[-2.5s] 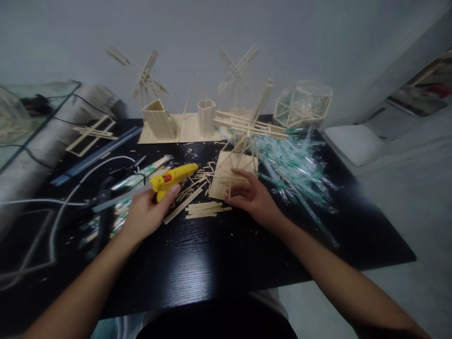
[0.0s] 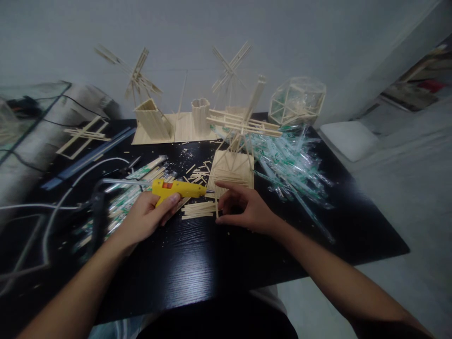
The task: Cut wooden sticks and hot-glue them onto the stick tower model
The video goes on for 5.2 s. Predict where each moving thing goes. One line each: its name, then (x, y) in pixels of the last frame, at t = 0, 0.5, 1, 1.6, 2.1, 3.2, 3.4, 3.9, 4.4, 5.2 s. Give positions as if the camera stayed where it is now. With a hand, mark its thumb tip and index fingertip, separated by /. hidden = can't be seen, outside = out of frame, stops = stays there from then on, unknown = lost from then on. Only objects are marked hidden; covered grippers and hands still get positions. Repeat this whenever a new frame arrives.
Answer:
yellow hot glue gun: (176, 189) (172, 185) (159, 181) (152, 189) stops
short wooden stick piece: (216, 202) (219, 201) (229, 183) (240, 173) (240, 178) (219, 199) (218, 199) (217, 200) stops
left hand: (179, 196)/(167, 222) (177, 193)/(173, 207) (158, 190)/(150, 183) (184, 190)/(183, 185) (227, 190)/(233, 188) (218, 200)/(212, 199) stops
right hand: (217, 226)/(213, 185) (219, 223)/(216, 181) (223, 199)/(232, 171) (231, 187)/(246, 159) (232, 195)/(251, 159) (220, 214)/(217, 179) (220, 216)/(216, 181) (220, 218)/(214, 183) (221, 218)/(213, 184) (216, 221)/(212, 185)

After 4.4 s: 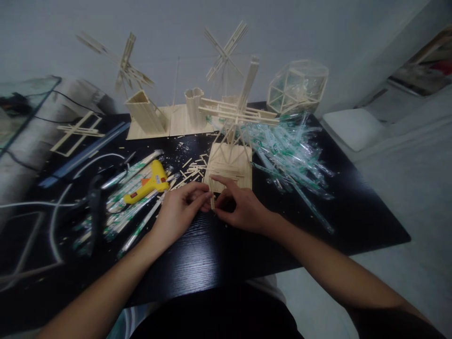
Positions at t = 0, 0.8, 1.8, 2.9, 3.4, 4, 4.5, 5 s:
short wooden stick piece: (212, 194) (211, 195) (206, 184) (209, 187) (208, 186) (210, 181) (215, 194) (216, 195)
left hand: (214, 195)/(210, 192) (215, 195)/(209, 191) (194, 179)/(192, 181) (199, 191)/(199, 185) (199, 189)/(199, 186) (197, 183)/(195, 182) (209, 196)/(208, 194) (209, 197)/(208, 196)
right hand: (217, 211)/(208, 178) (212, 214)/(207, 178) (216, 192)/(220, 190) (220, 187)/(222, 192) (220, 186)/(222, 193) (232, 170)/(233, 178) (246, 161)/(247, 168) (246, 159)/(246, 164)

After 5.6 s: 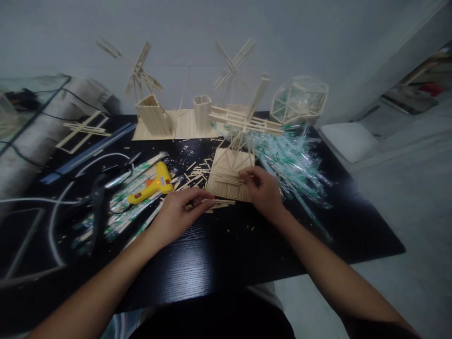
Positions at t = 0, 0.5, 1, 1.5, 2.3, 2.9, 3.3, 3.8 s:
right hand: (241, 172)/(240, 178) (244, 173)/(239, 178) (232, 184)/(232, 184) (231, 187)/(229, 187) (241, 175)/(236, 177) (239, 178)/(229, 175) (236, 175)/(231, 180) (230, 176)/(230, 180)

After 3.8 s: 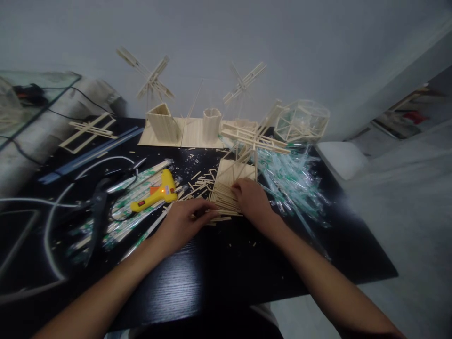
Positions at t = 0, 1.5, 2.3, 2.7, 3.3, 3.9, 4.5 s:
short wooden stick piece: (225, 211) (228, 229) (227, 231) (226, 230) (228, 233) (228, 229) (227, 226)
left hand: (218, 213)/(216, 212) (219, 226)/(219, 225) (218, 226)/(219, 227) (216, 225)/(219, 224) (220, 229)/(222, 229) (221, 228)/(223, 226) (218, 223)/(221, 220)
right hand: (233, 188)/(233, 191) (227, 165)/(215, 161) (244, 192)/(241, 193) (245, 192)/(243, 193) (250, 192)/(245, 192) (251, 191)/(245, 194) (245, 193)/(244, 191)

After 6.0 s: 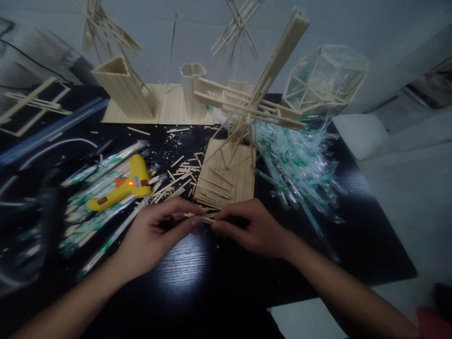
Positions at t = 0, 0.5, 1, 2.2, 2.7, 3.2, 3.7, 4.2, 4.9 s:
left hand: (201, 218)/(202, 216) (199, 219)/(202, 219) (199, 220)/(204, 223) (199, 223)/(200, 233) (204, 228)/(207, 236) (194, 217)/(198, 202) (200, 228)/(207, 226) (202, 226)/(206, 228) (145, 193)/(146, 204)
right hand: (213, 226)/(214, 230) (213, 224)/(216, 232) (213, 225)/(216, 233) (215, 221)/(213, 235) (207, 231)/(212, 240) (213, 220)/(219, 230) (211, 230)/(218, 239) (208, 233)/(217, 240) (211, 230)/(220, 236)

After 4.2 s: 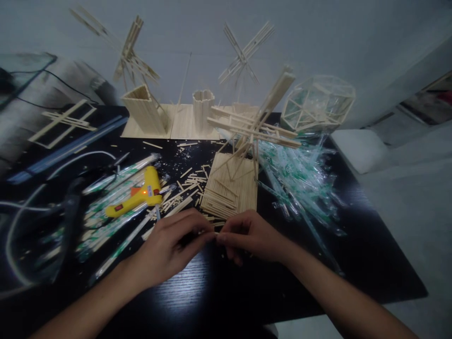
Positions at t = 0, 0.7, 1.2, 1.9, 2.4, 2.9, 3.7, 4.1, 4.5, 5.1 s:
black cutting pliers: (72, 215) (72, 215) (72, 215) (65, 213) (76, 212) (87, 210) (208, 217) (207, 216) (204, 223) (205, 225)
short wooden stick piece: (216, 234) (217, 229) (217, 220) (216, 216) (216, 213) (221, 213) (237, 203) (235, 207) (237, 215) (235, 219)
left hand: (210, 234)/(213, 236) (161, 202)/(161, 212) (76, 202)/(77, 197) (78, 207)/(50, 202) unknown
right hand: (216, 240)/(223, 248) (218, 238)/(226, 245) (219, 229)/(218, 234) (218, 227)/(217, 229) (219, 221)/(216, 224) (223, 222)/(218, 222) (234, 209)/(231, 203) (230, 211)/(229, 209) (234, 217)/(233, 230) (232, 225)/(238, 238)

